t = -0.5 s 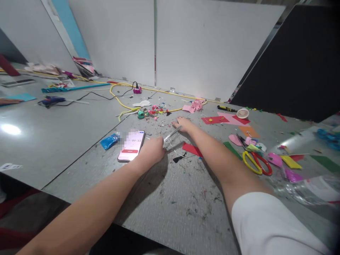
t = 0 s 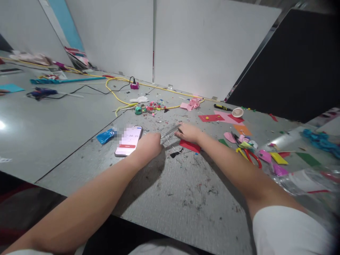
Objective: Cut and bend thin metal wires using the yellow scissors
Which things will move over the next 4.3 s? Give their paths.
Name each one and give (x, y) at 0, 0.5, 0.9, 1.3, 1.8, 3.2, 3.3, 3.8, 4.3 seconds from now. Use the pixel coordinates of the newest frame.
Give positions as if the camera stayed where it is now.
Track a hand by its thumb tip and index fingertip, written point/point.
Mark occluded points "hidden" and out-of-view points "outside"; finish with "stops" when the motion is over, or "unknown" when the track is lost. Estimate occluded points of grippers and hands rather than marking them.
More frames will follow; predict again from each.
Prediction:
bundle of thin metal wires: (163, 138) (160, 141) (161, 140) (166, 144) (169, 145) (171, 152) (173, 152) (167, 139) (160, 130)
small bunch of thin metal wires: hidden hidden hidden (175, 155) (179, 158) (194, 170) (193, 170) (183, 161) (172, 156)
red paper strip: (190, 147) (188, 155) (198, 179) (199, 179) (203, 181) (253, 208) (253, 209) (254, 200) (255, 191)
small black scrap: (176, 154) (176, 154) (176, 154) (178, 163) (185, 163) (225, 177) (225, 175) (225, 171) (225, 167)
left hand: (157, 145)/(157, 144) (156, 153)/(156, 150) (155, 153)/(156, 150) (162, 156)/(163, 154) (169, 155)/(170, 150) (168, 158)/(164, 157) (173, 158)/(167, 157) (170, 150)/(161, 147) (168, 137)/(158, 139)
right hand: (175, 134)/(176, 127) (180, 155)/(183, 154) (191, 164)/(189, 165) (181, 160)/(177, 155) (182, 164)/(177, 157) (219, 175)/(217, 175) (214, 173)/(215, 176) (200, 163)/(200, 165) (171, 157)/(173, 160)

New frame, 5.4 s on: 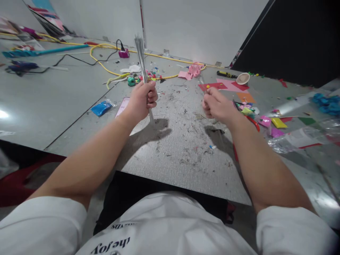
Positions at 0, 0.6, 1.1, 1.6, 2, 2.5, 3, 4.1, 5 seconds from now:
bundle of thin metal wires: (145, 81) (164, 90) (175, 97) (193, 98) (190, 100) (194, 104) (206, 96) (208, 90) (207, 94)
small bunch of thin metal wires: (208, 99) (206, 78) (200, 92) hidden hidden hidden hidden hidden hidden
left hand: (158, 79)/(157, 92) (170, 93)/(169, 108) (180, 107)/(186, 110) (192, 123)/(192, 111) (189, 132)/(180, 135) (181, 113)/(186, 133) (180, 106)/(185, 111) (186, 110)/(186, 108) (179, 105)/(184, 111)
right hand: (203, 88)/(206, 97) (204, 76)/(193, 93) (191, 91)/(186, 92) unknown

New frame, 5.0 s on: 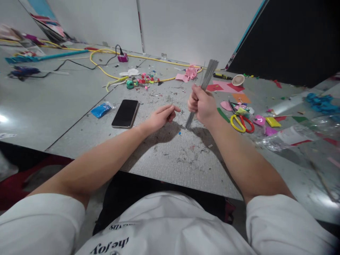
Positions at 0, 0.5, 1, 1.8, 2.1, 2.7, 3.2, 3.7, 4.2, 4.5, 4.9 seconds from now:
bundle of thin metal wires: (201, 96) (200, 68) (177, 85) (160, 97) (161, 98) (160, 96) (169, 97) stops
single thin metal wire: hidden hidden hidden hidden hidden hidden hidden (209, 63) (198, 124) (188, 116) (177, 115)
left hand: (175, 106)/(180, 112) (162, 92)/(169, 102) (128, 87)/(144, 91) (131, 87)/(142, 89) (131, 85)/(141, 91) (131, 85)/(144, 92) (138, 86)/(151, 93) (167, 95)/(171, 99) (195, 131)/(197, 131) (187, 121)/(189, 121) (181, 112)/(178, 113)
right hand: (195, 74)/(200, 96) (191, 48)/(198, 74) unknown

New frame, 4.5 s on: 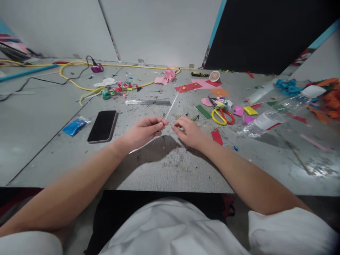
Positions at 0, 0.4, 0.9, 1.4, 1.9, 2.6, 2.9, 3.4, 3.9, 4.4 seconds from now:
single thin metal wire: (165, 120) (153, 121) (163, 125) (165, 128) (164, 126) (163, 126) (160, 124) (162, 123) (169, 129) (169, 131)
single thin metal wire: hidden hidden (184, 118) (186, 118) (182, 121) (174, 137) (155, 163) (154, 177) (172, 128) (170, 130)
left hand: (165, 126)/(167, 125) (156, 117)/(155, 118) (167, 129)/(169, 127) (169, 133)/(170, 131) (169, 131)/(170, 128) (168, 131)/(168, 129) (166, 126)/(165, 123) (166, 126)/(166, 124) (170, 136)/(173, 133) (171, 138)/(172, 137)
right hand: (173, 128)/(175, 131) (195, 120)/(197, 123) (189, 121)/(197, 120) (199, 115)/(200, 116) (185, 128)/(187, 128) (169, 148)/(172, 142) (151, 196)/(156, 174) (144, 202)/(149, 204) (173, 123)/(174, 123) (170, 128)/(171, 128)

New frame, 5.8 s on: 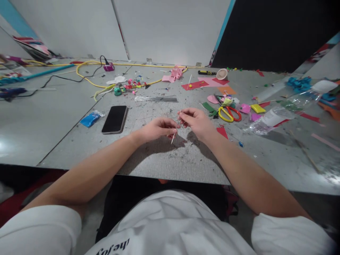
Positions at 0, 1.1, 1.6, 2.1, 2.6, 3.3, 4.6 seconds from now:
right hand: (177, 113)/(178, 116) (177, 115)/(180, 115) (177, 118)/(180, 117) (179, 118)/(179, 116) (179, 118)/(180, 117) (176, 122)/(178, 122) (178, 117)/(181, 122)

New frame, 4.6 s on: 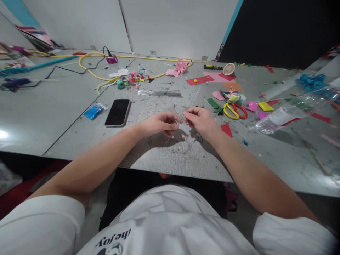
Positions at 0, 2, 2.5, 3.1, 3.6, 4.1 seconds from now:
yellow and red scissors: (233, 108) hidden (223, 110) (203, 128) stops
single thin metal wire: (180, 120) (174, 115) (173, 118) (172, 117) (171, 119) (174, 118)
single thin metal wire: (181, 118) (174, 115) (173, 118) (172, 117) (171, 119) (174, 118)
left hand: (180, 128)/(182, 123) (177, 119)/(172, 118) (175, 122)/(172, 120) (172, 124)/(173, 121) (172, 122)/(173, 120) (174, 121)/(176, 118)

